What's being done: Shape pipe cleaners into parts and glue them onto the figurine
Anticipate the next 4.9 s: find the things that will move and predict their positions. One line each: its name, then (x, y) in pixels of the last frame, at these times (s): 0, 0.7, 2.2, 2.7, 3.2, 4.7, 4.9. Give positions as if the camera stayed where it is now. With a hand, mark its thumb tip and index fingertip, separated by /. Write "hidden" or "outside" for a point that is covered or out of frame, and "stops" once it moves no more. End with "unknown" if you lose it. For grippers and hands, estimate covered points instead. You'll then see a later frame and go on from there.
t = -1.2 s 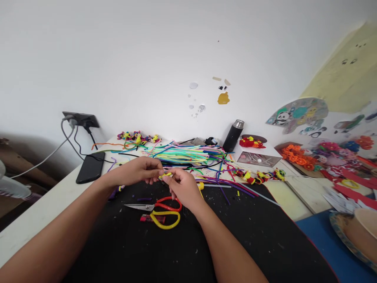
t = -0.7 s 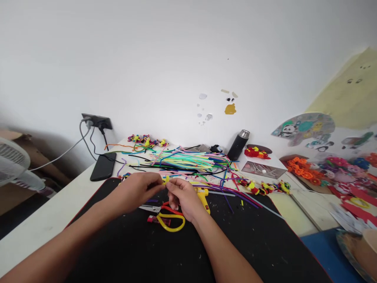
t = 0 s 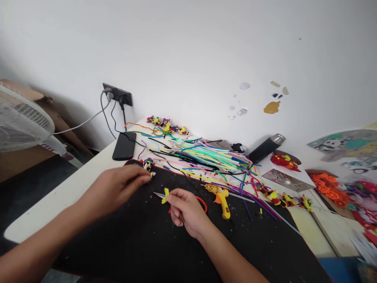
small folded yellow pipe cleaner piece: (166, 195) (154, 176) (154, 180) (152, 172) (152, 172) (183, 166) (190, 164)
left hand: (150, 178)/(150, 178) (144, 166)/(142, 167) (150, 166)/(143, 162) (149, 168)/(141, 165) (150, 169)/(140, 167) (165, 173)/(164, 167) (189, 172)/(187, 164)
right hand: (166, 195)/(169, 199) (155, 175)/(157, 182) (155, 177)/(155, 186) (152, 170)/(153, 180) (153, 170)/(152, 180) (184, 166)/(185, 174) (193, 164)/(191, 171)

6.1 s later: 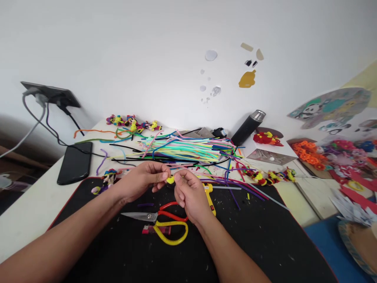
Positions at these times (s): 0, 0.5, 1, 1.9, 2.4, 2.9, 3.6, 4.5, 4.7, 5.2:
small folded yellow pipe cleaner piece: (171, 179) (168, 180) (169, 180) hidden hidden (172, 180) (173, 180) (174, 183) (174, 195) (178, 214)
left hand: (173, 175)/(168, 179) (172, 175)/(168, 181) (173, 175)/(169, 179) (163, 182)/(173, 186) (165, 185)/(174, 186) (171, 185)/(174, 176) (170, 181)/(168, 183) (172, 184)/(169, 188) (171, 195)/(168, 201) (175, 213)/(172, 219)
right hand: (175, 173)/(175, 180) (173, 176)/(172, 179) (173, 174)/(173, 181) (171, 177)/(169, 186) (168, 179)/(172, 188) (174, 175)/(179, 186) (176, 173)/(176, 183) (188, 164)/(187, 160) (186, 160)/(186, 159) (184, 176)/(184, 176)

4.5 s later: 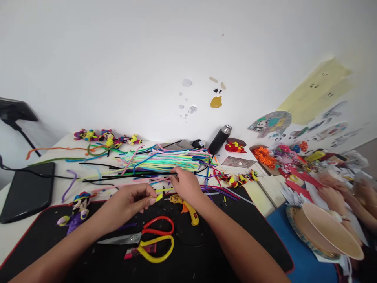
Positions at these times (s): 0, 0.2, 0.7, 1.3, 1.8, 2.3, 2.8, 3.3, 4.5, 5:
small folded yellow pipe cleaner piece: (159, 197) (159, 209) (164, 228) (159, 198) (150, 182) (139, 170) (154, 184) (150, 180) stops
yellow pipe cleaner strand: (165, 190) (165, 190) (150, 190) (162, 176) (152, 197) (146, 188) (146, 190) (146, 187) (152, 186) (155, 195)
left hand: (158, 198)/(154, 203) (157, 210)/(153, 216) (162, 227)/(159, 234) (158, 197)/(154, 202) (147, 182)/(146, 185) (139, 173)/(137, 176) (152, 184)/(151, 188) (148, 179)/(146, 184) (151, 182)/(151, 181) (150, 181)/(148, 183)
right hand: (171, 176)/(170, 172) (169, 173)/(169, 171) (168, 188)/(168, 188) (162, 182)/(166, 183) (151, 203)/(156, 203) (155, 194)/(158, 196) (148, 197)/(150, 201) (149, 190)/(148, 198) (154, 188)/(151, 196) (152, 189)/(148, 197)

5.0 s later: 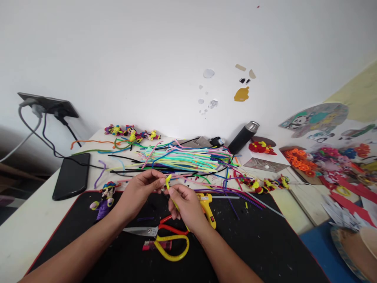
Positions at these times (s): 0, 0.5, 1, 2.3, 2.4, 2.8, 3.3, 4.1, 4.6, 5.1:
small folded yellow pipe cleaner piece: (168, 179) (167, 180) (170, 188) (167, 181) (169, 183) (172, 189) (168, 180) (172, 189) (175, 195) (172, 181)
yellow pipe cleaner strand: (172, 197) (161, 194) (177, 180) (164, 188) (166, 188) (180, 179) (166, 186) (175, 184) (181, 183) (168, 193)
left hand: (167, 179)/(165, 180) (162, 181)/(162, 184) (166, 188)/(167, 193) (159, 182)/(164, 186) (161, 184)/(165, 189) (165, 192)/(168, 197) (161, 182)/(163, 187) (167, 191)/(170, 193) (169, 196)/(171, 199) (166, 186)/(166, 189)
right hand: (169, 187)/(165, 194) (156, 203)/(157, 209) (171, 180)/(169, 185) (166, 191)/(169, 199) (170, 187)/(172, 193) (172, 180)/(173, 183) (164, 190)/(163, 200) (172, 192)/(177, 195) (172, 186)/(175, 187) (163, 190)/(169, 199)

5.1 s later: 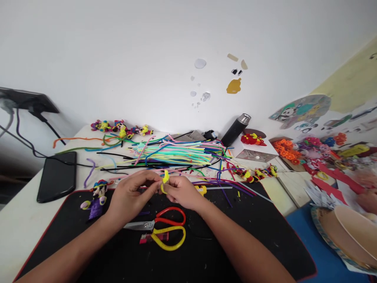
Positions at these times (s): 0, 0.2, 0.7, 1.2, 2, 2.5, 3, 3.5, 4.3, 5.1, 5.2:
small folded yellow pipe cleaner piece: (166, 176) (163, 173) (164, 177) (167, 184) (167, 177) (165, 175) (171, 180) (175, 179) (172, 183) (172, 186) (172, 187)
yellow pipe cleaner strand: (163, 188) (160, 187) (162, 186) (167, 183) (160, 187) (159, 186) (164, 192) (168, 193) (172, 196) (172, 202) (172, 204)
left hand: (160, 181)/(160, 184) (158, 177)/(159, 179) (159, 179)/(161, 181) (161, 184)/(164, 188) (159, 180)/(160, 183) (159, 177)/(159, 179) (167, 182)/(166, 183) (174, 184)/(169, 179) (168, 187)/(169, 191) (168, 201)/(175, 197) (170, 200)/(176, 201)
right hand: (158, 185)/(164, 193) (160, 186)/(162, 194) (164, 193)/(165, 196) (167, 178)/(168, 181) (154, 190)/(162, 189) (166, 182)/(165, 186) (171, 181)/(173, 185) (177, 178)/(178, 183) (170, 185)/(173, 190) (171, 188)/(173, 193) (170, 189)/(173, 194)

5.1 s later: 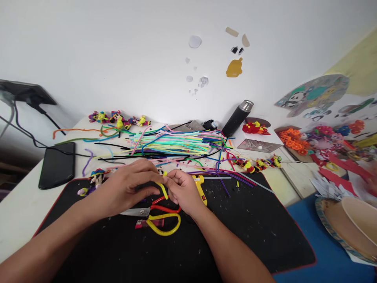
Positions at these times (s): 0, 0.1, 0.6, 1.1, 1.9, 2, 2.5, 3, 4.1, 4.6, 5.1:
yellow pipe cleaner strand: (164, 190) (164, 191) (157, 181) (160, 181) (165, 184) (164, 184) (167, 182) (164, 176) hidden hidden hidden
left hand: (159, 188)/(166, 185) (161, 188)/(168, 189) (164, 171)/(158, 174) (165, 173)/(162, 176) (169, 178)/(166, 175) (170, 179)/(166, 174) (168, 184)/(169, 173) (168, 181)/(167, 177) (167, 176)/(163, 178) (163, 176)/(162, 175) (164, 175)/(161, 175)
right hand: (162, 176)/(166, 182) (162, 176)/(166, 182) (160, 180)/(165, 184) (164, 178)/(169, 182) (169, 172)/(172, 179) (169, 173)/(172, 179) (171, 172)/(173, 179) (169, 174)/(171, 180) (163, 181)/(167, 187) (161, 182)/(163, 184) (160, 183)/(160, 182)

